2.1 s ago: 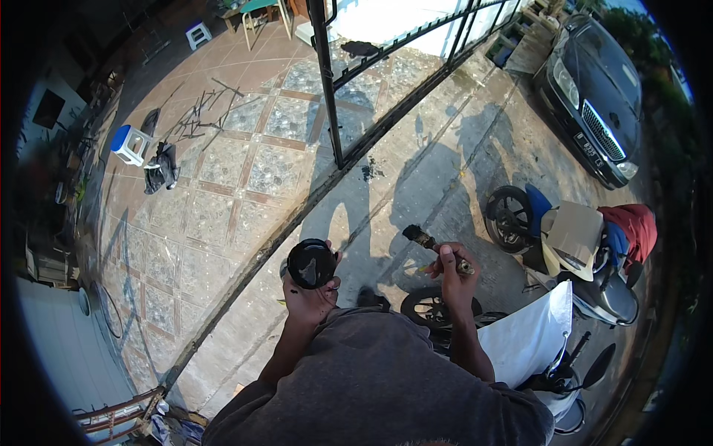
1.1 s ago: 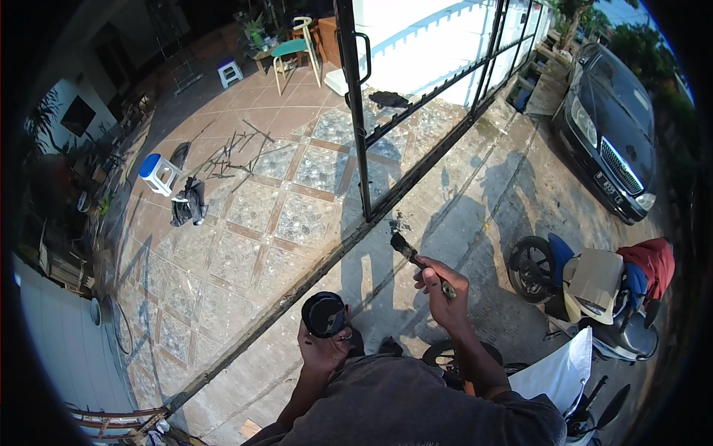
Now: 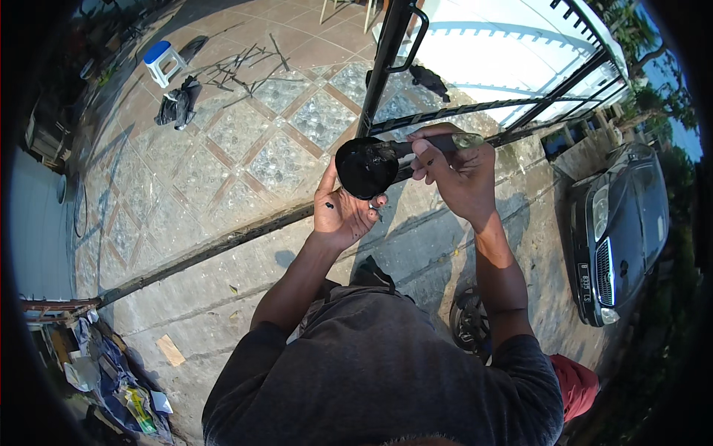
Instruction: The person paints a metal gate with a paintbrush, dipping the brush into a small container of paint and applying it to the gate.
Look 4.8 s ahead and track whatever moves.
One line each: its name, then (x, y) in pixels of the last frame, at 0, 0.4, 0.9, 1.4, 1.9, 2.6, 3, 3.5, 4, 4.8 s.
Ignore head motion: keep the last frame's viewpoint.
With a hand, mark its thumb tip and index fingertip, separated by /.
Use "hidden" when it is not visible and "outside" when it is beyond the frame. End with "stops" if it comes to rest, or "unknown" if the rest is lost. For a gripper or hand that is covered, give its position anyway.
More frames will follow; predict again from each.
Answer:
small container of black paint: (365, 168) (380, 92) (406, 17) (377, 54) (359, 71) (364, 73) (358, 75) (363, 84) (360, 94) (356, 94)
paintbrush with gold-tipped handle: (423, 146) (455, 94) (469, 13) outside outside outside outside outside outside outside
left hand: (329, 159)/(372, 157) (346, 87)/(391, 87) (366, 9)/(419, 18) (344, 48)/(388, 47) (325, 67)/(366, 64) (331, 67)/(371, 66) (328, 72)/(370, 66) (332, 80)/(371, 78) (329, 89)/(367, 89) (329, 90)/(369, 85)
right hand: (418, 143)/(412, 141) (455, 106)/(454, 85) (470, 21)/(465, 5) outside outside outside outside outside outside outside

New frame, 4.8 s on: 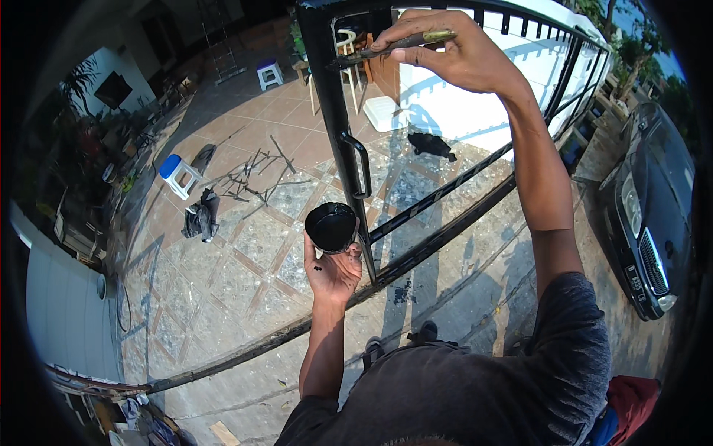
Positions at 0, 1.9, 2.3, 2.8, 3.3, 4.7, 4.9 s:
small container of black paint: (331, 227) (353, 230) (353, 222) (351, 178) (350, 189) (338, 219) (332, 226)
paintbrush with gold-tipped handle: (392, 47) (364, 206) (370, 226) (375, 183) (370, 154) (377, 95) (381, 76)
left hand: (305, 232)/(341, 215) (319, 228)/(355, 223) (321, 220)/(359, 217) (319, 179)/(359, 177) (319, 190)/(360, 189) (309, 218)/(344, 214) (304, 224)/(338, 221)
right hand: (396, 58)/(381, 48) (364, 209)/(361, 201) (380, 232)/(357, 222) (383, 192)/(364, 172) (371, 157)/(365, 145) (378, 106)/(373, 91) (386, 91)/(376, 79)

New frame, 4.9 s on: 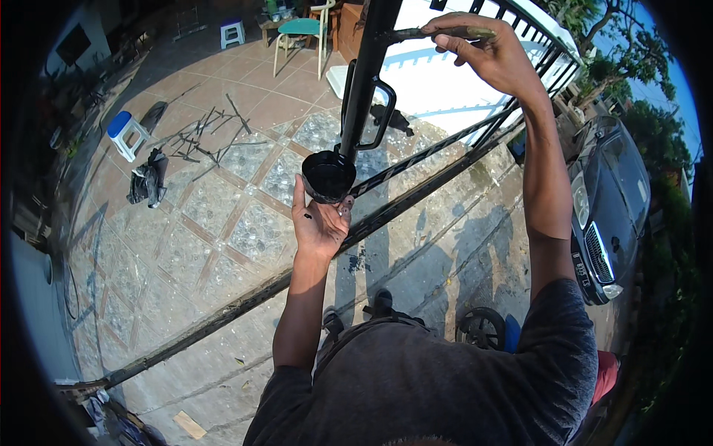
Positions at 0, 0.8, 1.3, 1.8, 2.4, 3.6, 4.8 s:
small container of black paint: (328, 177) (328, 211) (334, 218) (332, 231) (348, 239) (230, 214) (210, 185)
paintbrush with gold-tipped handle: (435, 33) outside (417, 56) (394, 95) (419, 29) (527, 6) outside
left hand: (296, 174)/(335, 172) (303, 222)/(335, 194) (316, 231)/(342, 201) (320, 245)/(336, 210) (342, 252)/(350, 215) (211, 217)/(247, 199) (192, 181)/(225, 175)
right hand: (438, 47)/(426, 35) (455, 2)/outside (412, 80)/(425, 61) (397, 109)/(397, 92) (413, 58)/(431, 31) (529, 2)/outside outside

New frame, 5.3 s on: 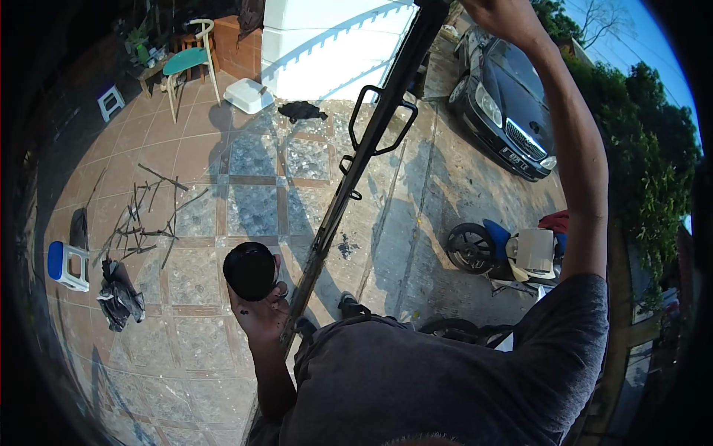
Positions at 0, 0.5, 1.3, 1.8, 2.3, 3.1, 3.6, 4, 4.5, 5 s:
small container of black paint: (251, 271) (250, 276) (233, 282) (239, 285) (261, 271) (314, 242) (319, 235) (322, 227) (317, 227) (269, 236)
paintbrush with gold-tipped handle: (455, 9) (417, 84) (391, 172) (426, 227) (410, 200) (373, 160) (386, 149) (383, 126) (427, 174) (389, 180)
left hand: (228, 273)/(261, 251) (228, 279)/(256, 258) (214, 286)/(248, 265) (227, 288)/(255, 265) (252, 272)/(275, 246) (305, 239)/(317, 218) (312, 232)/(322, 211) (314, 224)/(325, 205) (314, 226)/(320, 204) (263, 230)/(283, 210)
right hand: outside (413, 83)/(409, 77) (394, 175)/(391, 169) (437, 223)/(430, 223) (418, 197)/(410, 197) (379, 154)/(372, 157) (386, 141)/(379, 144) (385, 122)/(380, 131) (425, 173)/(423, 163) (396, 180)/(388, 172)

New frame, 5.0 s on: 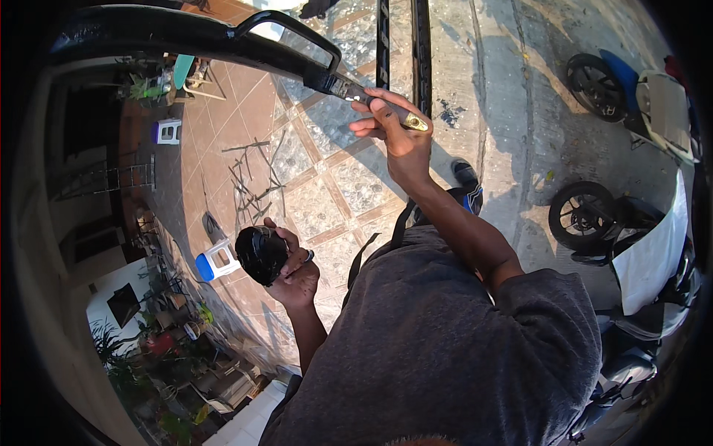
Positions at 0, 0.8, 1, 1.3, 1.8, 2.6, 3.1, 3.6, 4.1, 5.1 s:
small container of black paint: (262, 255) (246, 283) (251, 287) (254, 278) (256, 251) (256, 247) (257, 243) (251, 228) (220, 247) (166, 158)
paintbrush with gold-tipped handle: (365, 100) (410, 112) (478, 129) (516, 169) (452, 111) (394, 95) (412, 82) (436, 69) (465, 147) (292, 85)
left hand: (256, 253)/(266, 218) (239, 282)/(248, 255) (246, 287)/(253, 260) (249, 277)/(257, 250) (251, 249)/(264, 217) (253, 247)/(260, 212) (256, 241)/(262, 208) (248, 230)/(254, 196) (214, 251)/(221, 224) (160, 162)/(174, 138)
right hand: (371, 99)/(364, 84) (380, 100)/(370, 75) (490, 135)/(486, 116) (522, 170)/(521, 159) (454, 112)/(452, 105) (394, 104)/(390, 95) (409, 86)/(408, 79) (434, 67)/(431, 65) (464, 142)/(466, 139) (285, 86)/(293, 83)

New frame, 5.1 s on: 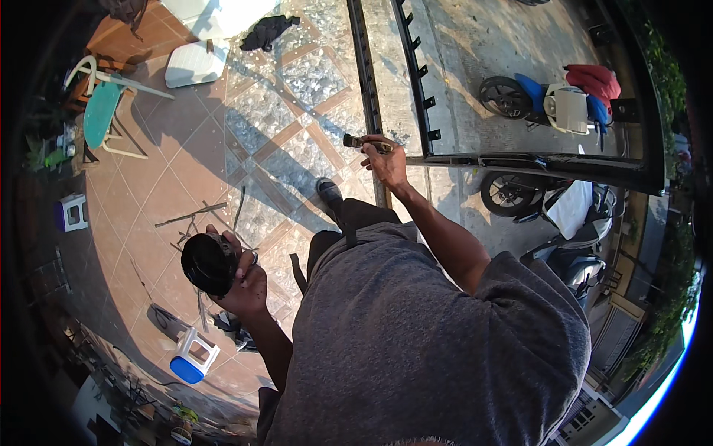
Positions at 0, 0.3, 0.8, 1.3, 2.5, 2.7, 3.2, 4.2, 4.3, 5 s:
small container of black paint: (209, 263) (176, 215) (141, 114) (164, 24) outside outside outside outside outside outside
paintbrush with gold-tipped handle: (369, 143) (361, 121) (367, 104) (388, 89) (267, 245) (261, 265) (256, 305) (211, 228) (209, 232) (222, 231)
left hand: (200, 274)/(210, 226) (169, 224)/(183, 179) (127, 113)/(161, 86) (150, 20)/(192, 4) outside outside outside outside outside outside
right hand: (366, 144)/(363, 140) (358, 120)/(357, 116) (364, 99)/(367, 98) (390, 85)/(393, 86) (266, 248)/(276, 250) (258, 270)/(269, 272) (253, 310)/(263, 310) (207, 232)/(220, 234) (205, 235)/(218, 238) (220, 230)/(236, 234)

